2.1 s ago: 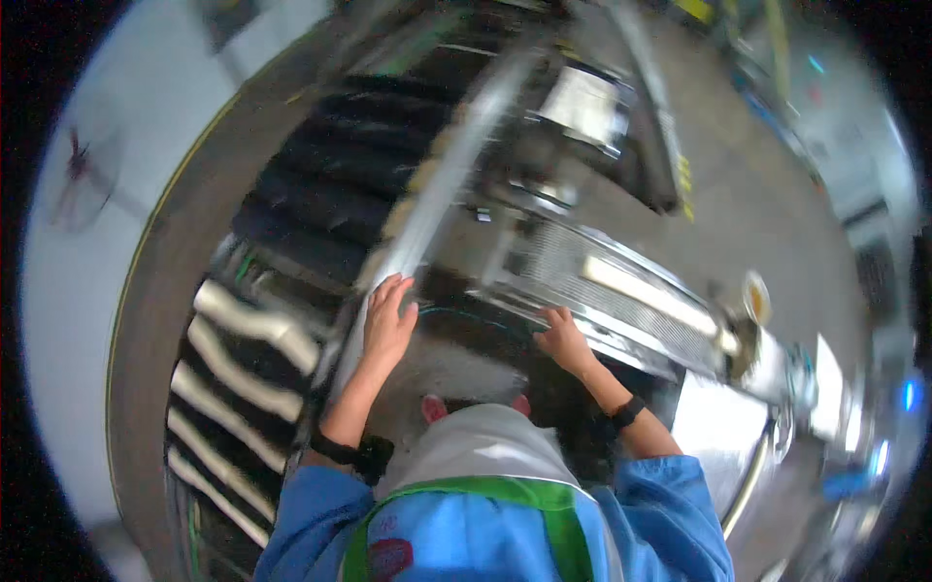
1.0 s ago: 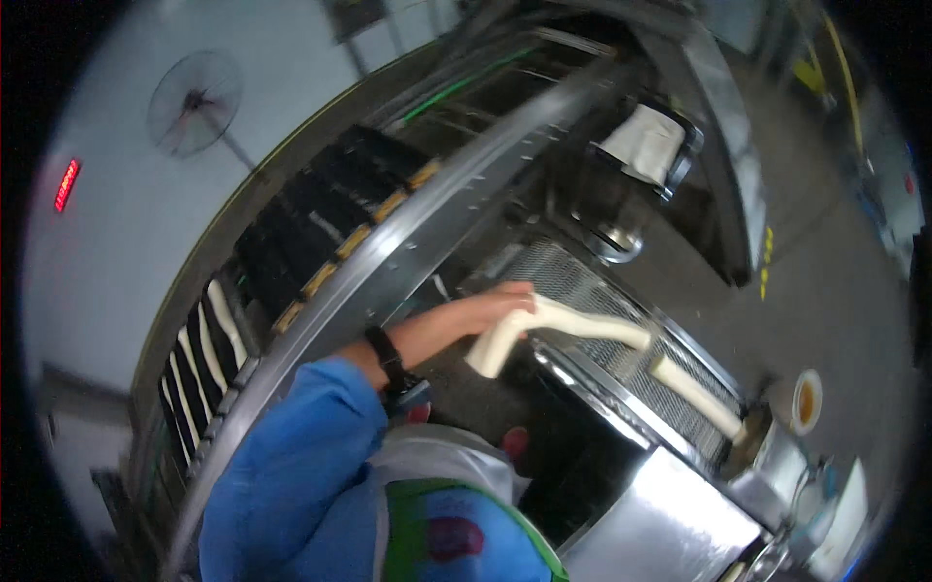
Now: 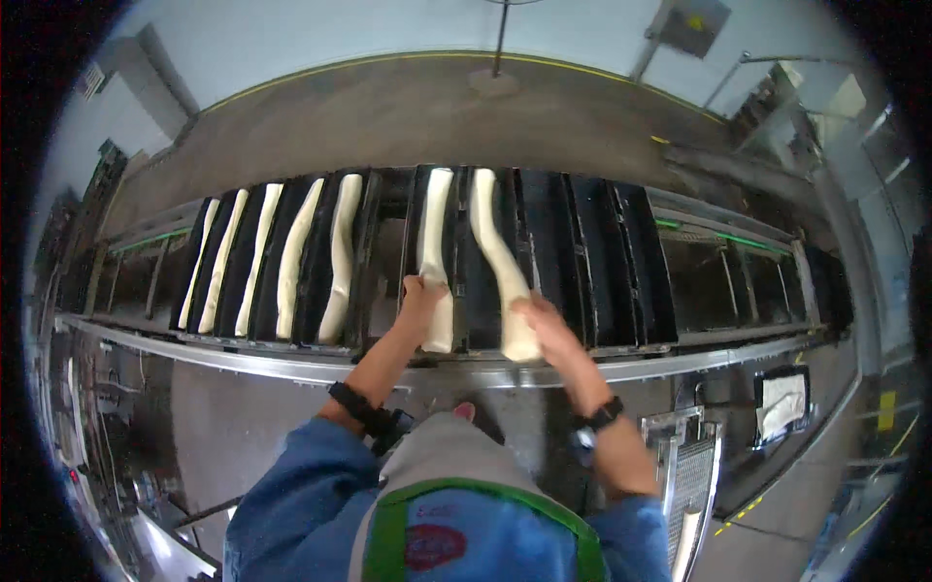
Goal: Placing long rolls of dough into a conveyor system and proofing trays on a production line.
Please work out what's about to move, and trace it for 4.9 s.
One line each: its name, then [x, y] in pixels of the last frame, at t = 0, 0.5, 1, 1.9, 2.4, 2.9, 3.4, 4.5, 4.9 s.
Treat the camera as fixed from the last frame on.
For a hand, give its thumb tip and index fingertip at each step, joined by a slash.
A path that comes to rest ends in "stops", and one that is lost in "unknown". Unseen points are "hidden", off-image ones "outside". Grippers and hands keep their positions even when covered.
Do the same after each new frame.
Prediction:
long dough roll: [434, 255] [452, 252] [576, 265] [590, 277] [469, 290] stops
long dough roll: [498, 262] [490, 263] [544, 253] [544, 253] [544, 253] [447, 233] [444, 239] [372, 243] [372, 243]
long dough roll: [684, 541] [684, 541] [684, 541] [795, 321] [449, 364] stops
long dough roll: hidden hidden [737, 539] [737, 539] [737, 539] [723, 519] [767, 385] [594, 297] [526, 251]
long dough roll: hidden hidden hidden hidden hidden hidden [704, 570] [665, 576] [758, 503]
left hand: [438, 289]/[430, 285] [452, 313]/[449, 292] [550, 312]/[549, 278] [568, 330]/[573, 319] [515, 305]/[511, 285] [512, 297]/[492, 269] [512, 312]/[487, 276] [518, 306]/[520, 301] [493, 271]/[494, 245]
right hand: [511, 313]/[511, 302] [493, 311]/[503, 277] [671, 410]/[685, 391] [783, 318]/[773, 305] [692, 493]/[711, 479] [699, 497]/[706, 493] [788, 418]/[795, 411] [666, 549]/[675, 548] [767, 530]/[781, 517]

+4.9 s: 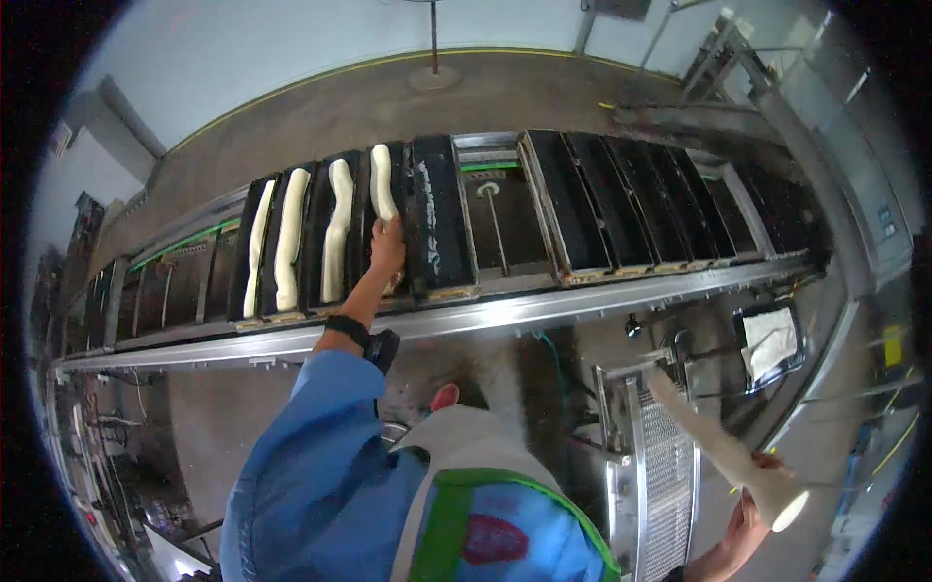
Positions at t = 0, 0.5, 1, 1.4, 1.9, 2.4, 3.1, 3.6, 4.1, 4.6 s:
long dough roll: [384, 201] [339, 212] [298, 262] [298, 262] [298, 262] [298, 262] [298, 262] [298, 262] hidden hidden
long dough roll: [721, 444] [417, 211] [331, 231] [357, 260] [357, 260] [357, 260] [357, 260] [357, 260] hidden hidden
long dough roll: hidden hidden [674, 577] [690, 574] [685, 548] [678, 521] [777, 366] [619, 207] [578, 204] [553, 219]
long dough roll: hidden hidden hidden hidden hidden hidden hidden hidden [698, 543] [725, 518]
left hand: [399, 243]/[397, 218] [387, 250]/[381, 224] [343, 231]/[353, 227] [432, 207]/[431, 183] [564, 277]/[574, 258] [529, 277]/[536, 259] [555, 280]/[563, 268] [579, 275]/[580, 238] [578, 220]/[569, 198] [541, 236]/[543, 220]
right hand: [747, 481]/[764, 461] [469, 319]/[455, 275] [601, 431]/[617, 411] [662, 544]/[686, 539] [664, 571]/[679, 567] [675, 553]/[678, 552] [792, 401]/[790, 387] [702, 270]/[719, 250] [663, 538]/[684, 522] [728, 506]/[745, 501]

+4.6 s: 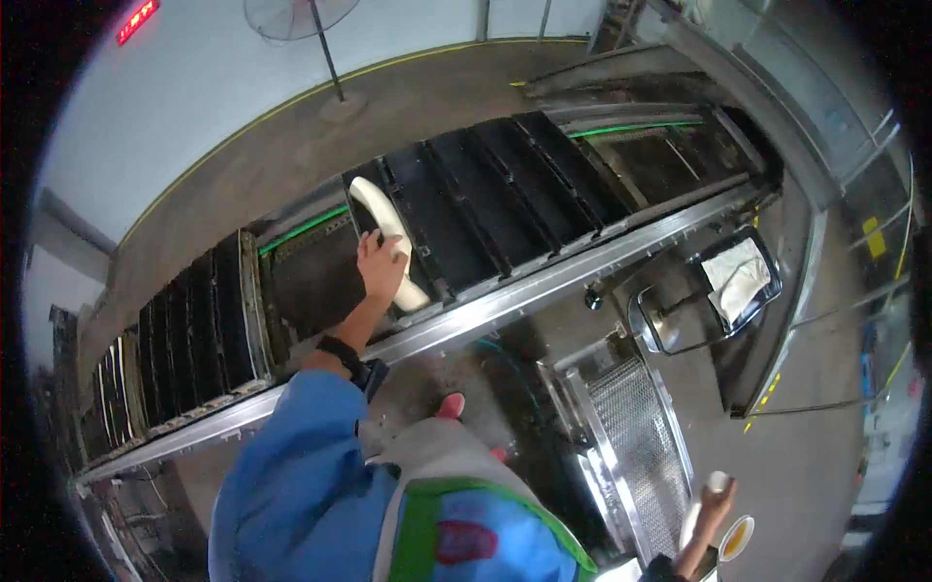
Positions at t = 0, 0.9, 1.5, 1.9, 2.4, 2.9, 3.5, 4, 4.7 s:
long dough roll: [387, 236] [428, 207] stops
long dough roll: [699, 512] [477, 201] stops
long dough roll: hidden [677, 546] [675, 545] [710, 525] [632, 257] [550, 198] [508, 215] [484, 218] [478, 180]
long dough roll: hidden hidden hidden hidden hidden hidden [687, 553] [714, 531] [793, 263]
left hand: [400, 254]/[397, 236] [465, 270]/[461, 269] [477, 261]/[468, 263] [471, 268]/[462, 270] [463, 271]/[455, 272] [460, 267]/[458, 262] [484, 205]/[507, 196] [484, 210]/[484, 206] [499, 244]/[499, 243]
right hand: [710, 486]/[730, 476] [613, 389]/[629, 369] [669, 528]/[685, 515] [722, 520]/[724, 516] [774, 341]/[782, 336] [645, 399]/[661, 381] [667, 554]/[688, 538] [700, 529]/[719, 524] [869, 341]/[870, 325]

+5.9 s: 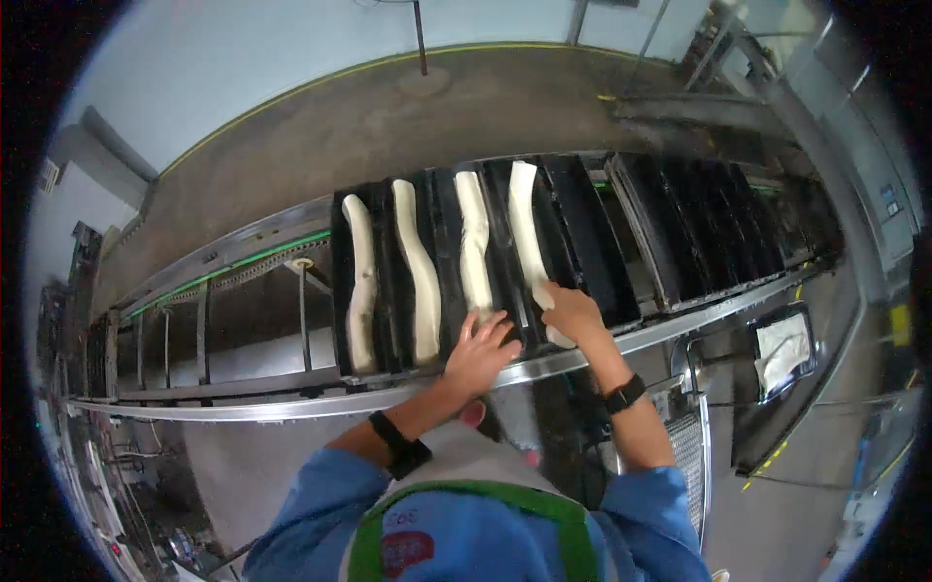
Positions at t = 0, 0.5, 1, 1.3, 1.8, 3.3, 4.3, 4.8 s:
long dough roll: hidden [697, 578] [701, 578] [717, 559] [799, 417] [589, 246] hidden hidden
left hand: [511, 355]/[511, 346] [502, 351]/[501, 342] [545, 320]/[538, 313] [544, 315]/[531, 316] [543, 283]/[533, 284] [636, 267]/[633, 248] [684, 257]/[664, 238] [682, 260]/[678, 236]
right hand: [551, 310]/[547, 278] [544, 318]/[544, 283] [694, 572]/[709, 560] [714, 534]/[723, 527] [831, 457]/[838, 447] [735, 298]/[733, 293] [789, 507]/[803, 497] [790, 486]/[800, 481]

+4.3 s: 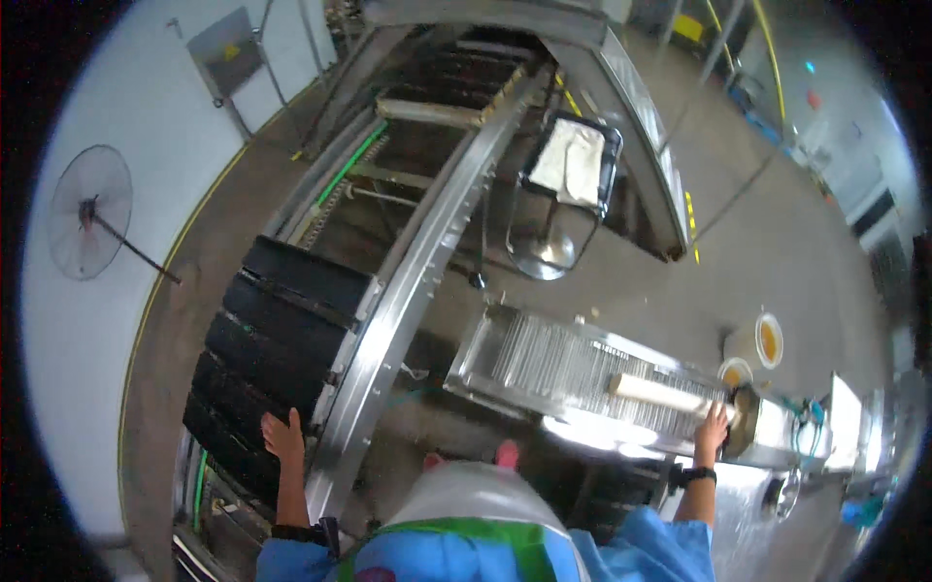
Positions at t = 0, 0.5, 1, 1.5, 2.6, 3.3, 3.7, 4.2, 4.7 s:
long dough roll: [667, 396] [644, 384] [611, 368] [460, 222] [325, 248] [289, 298] [282, 325] [269, 346] [269, 346]
long dough roll: hidden hidden hidden hidden [664, 395] [485, 255] [314, 279] [295, 301] [280, 336]
long dough roll: hidden hidden hidden hidden hidden hidden [678, 423] [694, 405] [702, 377]
left hand: [293, 412]/[266, 414] [283, 436]/[254, 428] [268, 480]/[244, 470] [242, 483]/[227, 476] [307, 387]/[300, 370] [327, 331]/[313, 315] [308, 338]/[287, 327] [335, 333]/[328, 314] [335, 368]/[327, 350]
right hand: [707, 427]/[716, 401] [687, 406]/[696, 387] [673, 370]/[660, 357] [536, 188]/[532, 181] [635, 396]/[638, 377] [622, 243]/[611, 211] [493, 317]/[498, 289] [687, 417]/[691, 392] [709, 370]/[712, 353]

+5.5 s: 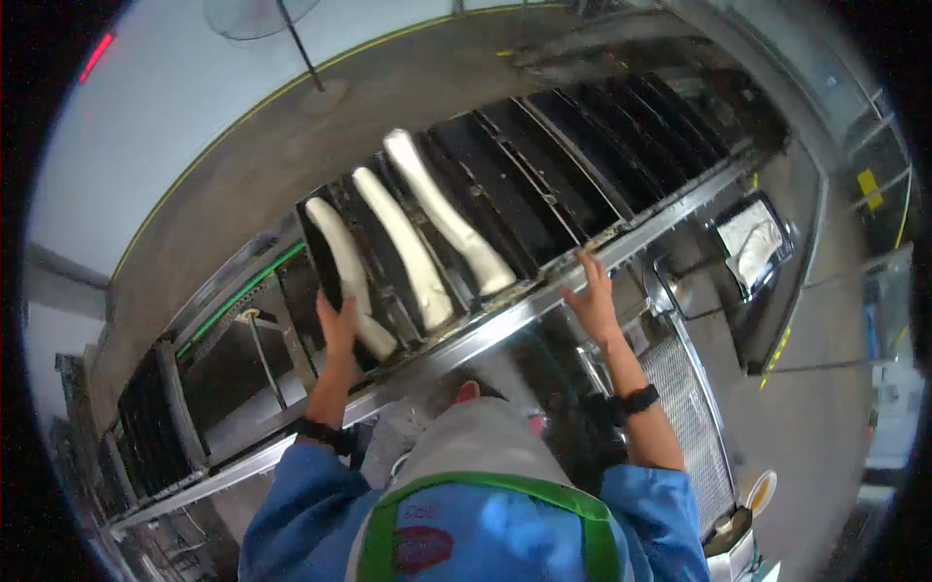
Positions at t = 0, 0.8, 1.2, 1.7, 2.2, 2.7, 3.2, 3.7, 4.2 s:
long dough roll: [444, 212] [453, 217] [447, 213] [458, 203] [455, 220] [433, 212] [421, 225] [484, 195] [484, 195]
long dough roll: hidden [718, 505] [747, 478] [775, 282] [503, 188] [503, 188] [503, 188] [514, 172] [528, 171]
long dough roll: hidden hidden hidden hidden hidden hidden [755, 456] [753, 481] [800, 433]
left hand: [349, 296]/[324, 286] [457, 244]/[460, 229] [478, 254]/[461, 239] [474, 241]/[467, 214] [466, 242]/[445, 215] [445, 254]/[435, 248] [433, 238]/[419, 229] [533, 201]/[521, 186] [542, 231]/[536, 211]
right hand: [569, 295]/[585, 253] [713, 510]/[726, 499] [741, 480]/[753, 471] [817, 335]/[822, 315] [586, 244]/[565, 219] [646, 284]/[641, 262] [737, 449]/[753, 436] [739, 471]/[755, 454] [808, 416]/[813, 409]

